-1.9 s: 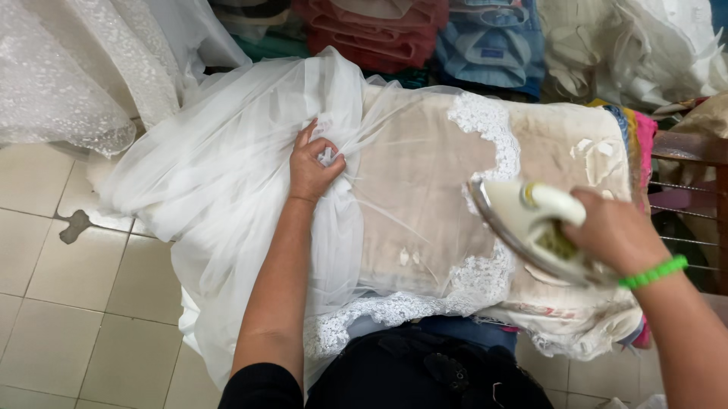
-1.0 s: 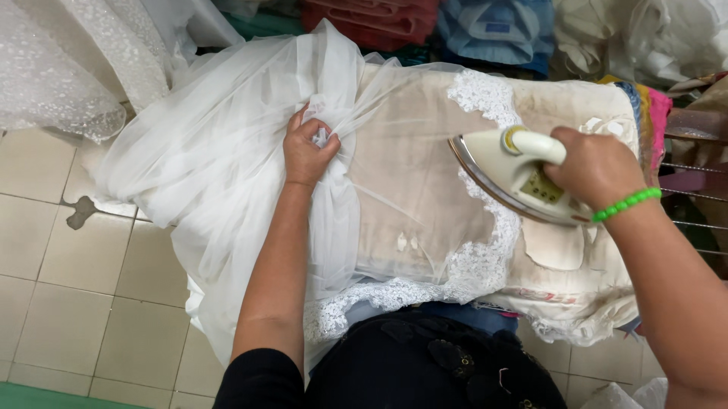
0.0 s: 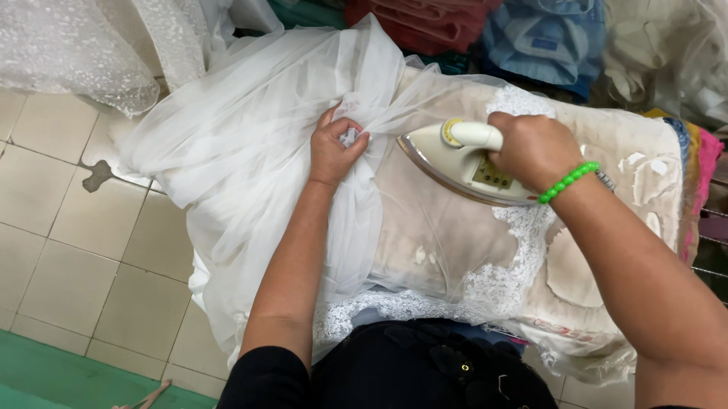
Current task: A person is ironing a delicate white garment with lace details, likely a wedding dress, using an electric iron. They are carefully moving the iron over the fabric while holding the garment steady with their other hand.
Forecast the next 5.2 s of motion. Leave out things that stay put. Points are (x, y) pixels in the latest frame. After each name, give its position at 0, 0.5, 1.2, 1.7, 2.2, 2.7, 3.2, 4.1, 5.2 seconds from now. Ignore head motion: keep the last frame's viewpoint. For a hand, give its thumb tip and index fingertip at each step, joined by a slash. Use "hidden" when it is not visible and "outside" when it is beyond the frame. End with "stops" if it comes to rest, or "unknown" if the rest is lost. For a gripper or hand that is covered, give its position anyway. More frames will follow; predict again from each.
cream electric iron: (469, 162) (535, 167) (522, 130) (493, 233) (551, 173) (452, 213) (450, 167) (540, 189) (510, 291)
right hand: (496, 157)/(489, 137) (568, 166)/(573, 154) (551, 126)/(558, 113) (524, 248)/(517, 237) (595, 172)/(594, 159) (489, 224)/(471, 206) (483, 163)/(483, 151) (576, 193)/(572, 164) (540, 320)/(531, 287)

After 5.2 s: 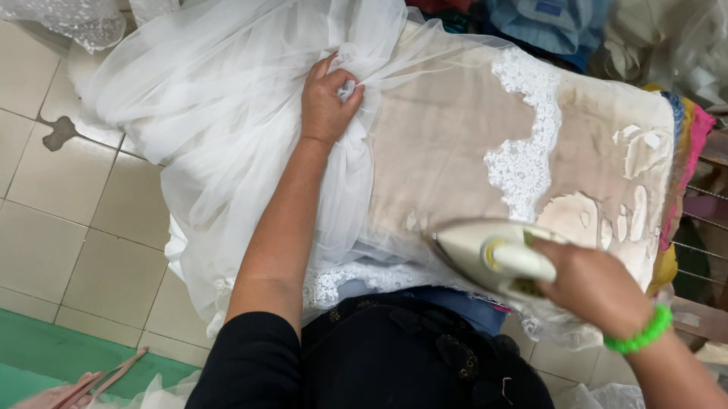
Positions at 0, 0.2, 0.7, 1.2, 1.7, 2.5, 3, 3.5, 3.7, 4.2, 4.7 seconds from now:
cream electric iron: (498, 259) (499, 251) (489, 140) (435, 148) (541, 127) (565, 115) (506, 245) (472, 137) (461, 234) (462, 107) (474, 240)
white tulle dress with lace trim: (301, 131) (301, 130) (297, 128) (295, 128) (298, 128) (299, 126) (293, 118) stops
left hand: (361, 94)/(357, 93) (360, 88)/(357, 86) (361, 85)/(357, 86) (360, 86)/(357, 86) (361, 89)/(356, 88) (362, 87)/(355, 87) (359, 60)/(349, 66) (361, 58)/(356, 65) (361, 61)/(349, 62) (361, 58)/(342, 61) (358, 63)/(349, 64)
right hand: (526, 287)/(519, 256) (539, 260)/(531, 240) (517, 143)/(514, 125) (462, 145)/(457, 137) (572, 124)/(577, 108) (601, 116)/(612, 103) (553, 265)/(543, 241) (511, 141)/(508, 123) (484, 262)/(480, 230) (501, 100)/(508, 86) (517, 261)/(510, 245)

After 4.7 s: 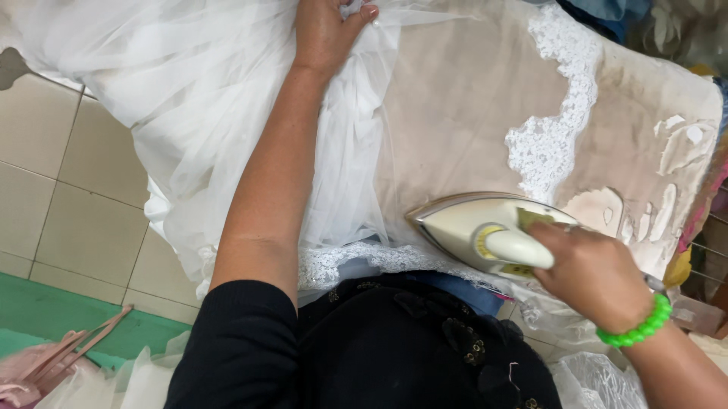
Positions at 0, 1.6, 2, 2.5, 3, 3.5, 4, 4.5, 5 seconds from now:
cream electric iron: (491, 235) outside outside stops
white tulle dress with lace trim: (293, 82) (303, 84) (315, 78) (330, 75) (324, 112) (321, 120) (314, 108) (297, 111) (310, 116)
left hand: (378, 14)/(367, 15) (376, 8)/(369, 8) (357, 6)/(349, 3) (362, 17)/(355, 9) (349, 130)/(314, 73) (332, 24)/(328, 3) outside outside outside
right hand: (536, 261)/(531, 243) outside (651, 184)/(726, 161) (449, 174)/(479, 130) (495, 134)/(516, 85) (507, 80)/(539, 25) (408, 226)/(393, 207) (667, 211)/(659, 192) (453, 281)/(445, 276)

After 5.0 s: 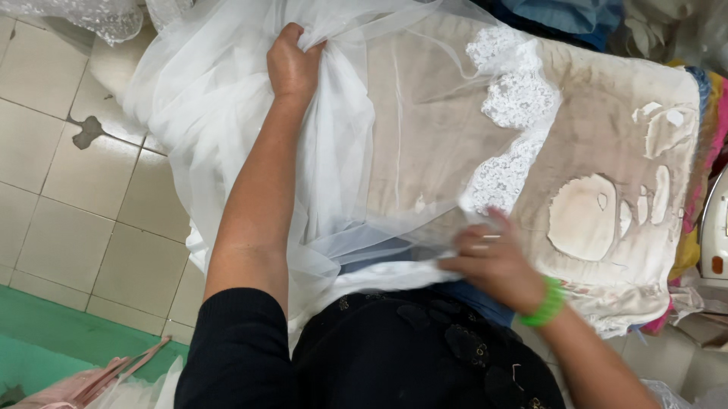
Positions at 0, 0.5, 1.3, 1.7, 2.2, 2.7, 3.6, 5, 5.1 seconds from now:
cream electric iron: (717, 227) (717, 227) (717, 227) (717, 227) outside (713, 176) (692, 185) (588, 112) (588, 94)
white tulle dress with lace trim: (313, 136) (310, 140) (320, 133) (317, 128) (314, 120) stops
left hand: (324, 43)/(309, 42) (326, 47)/(309, 46) (334, 55)/(316, 49) (330, 61)/(311, 51) (328, 59)/(306, 50) (323, 62)/(302, 53) (325, 66)/(303, 54) (316, 65)/(299, 60) (318, 62)/(299, 53)
right hand: (450, 276)/(440, 269) (603, 342)/(591, 324) (518, 145)/(533, 106) outside outside outside (712, 192)/outside (605, 105)/(621, 104) (613, 90)/(617, 81)

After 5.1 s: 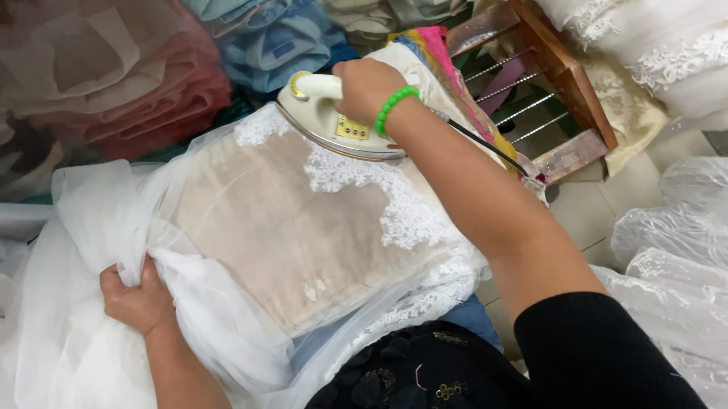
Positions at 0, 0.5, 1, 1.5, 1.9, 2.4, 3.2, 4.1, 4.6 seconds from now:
cream electric iron: (339, 118) (363, 161) (361, 189) (295, 124) (292, 131) (305, 148) (299, 175) (225, 221) (262, 234)
right hand: (344, 109)/(343, 99) (378, 155)/(379, 143) (388, 184)/(383, 175) (305, 114)/(303, 101) (290, 115)/(301, 99) (324, 137)/(314, 126) (313, 168)/(313, 162) (232, 217)/(224, 205) (282, 239)/(273, 223)

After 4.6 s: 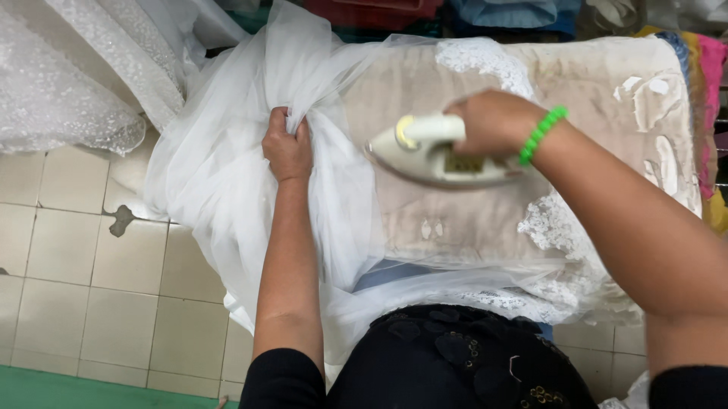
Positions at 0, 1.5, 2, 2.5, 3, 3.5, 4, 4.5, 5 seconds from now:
cream electric iron: (441, 152) (566, 89) (564, 226) (498, 241) (554, 132) (455, 214) (475, 108) (603, 210) (563, 74)
left hand: (300, 124)/(291, 118) (329, 123)/(292, 119) (323, 120)/(292, 117) stops
right hand: (458, 167)/(450, 149) (577, 79)/(592, 50) (622, 249)/(600, 218) (541, 271)/(521, 248) (582, 129)/(588, 100) (497, 233)/(476, 195) (492, 104)/(502, 80) (641, 218)/(655, 191) (590, 47)/(614, 67)

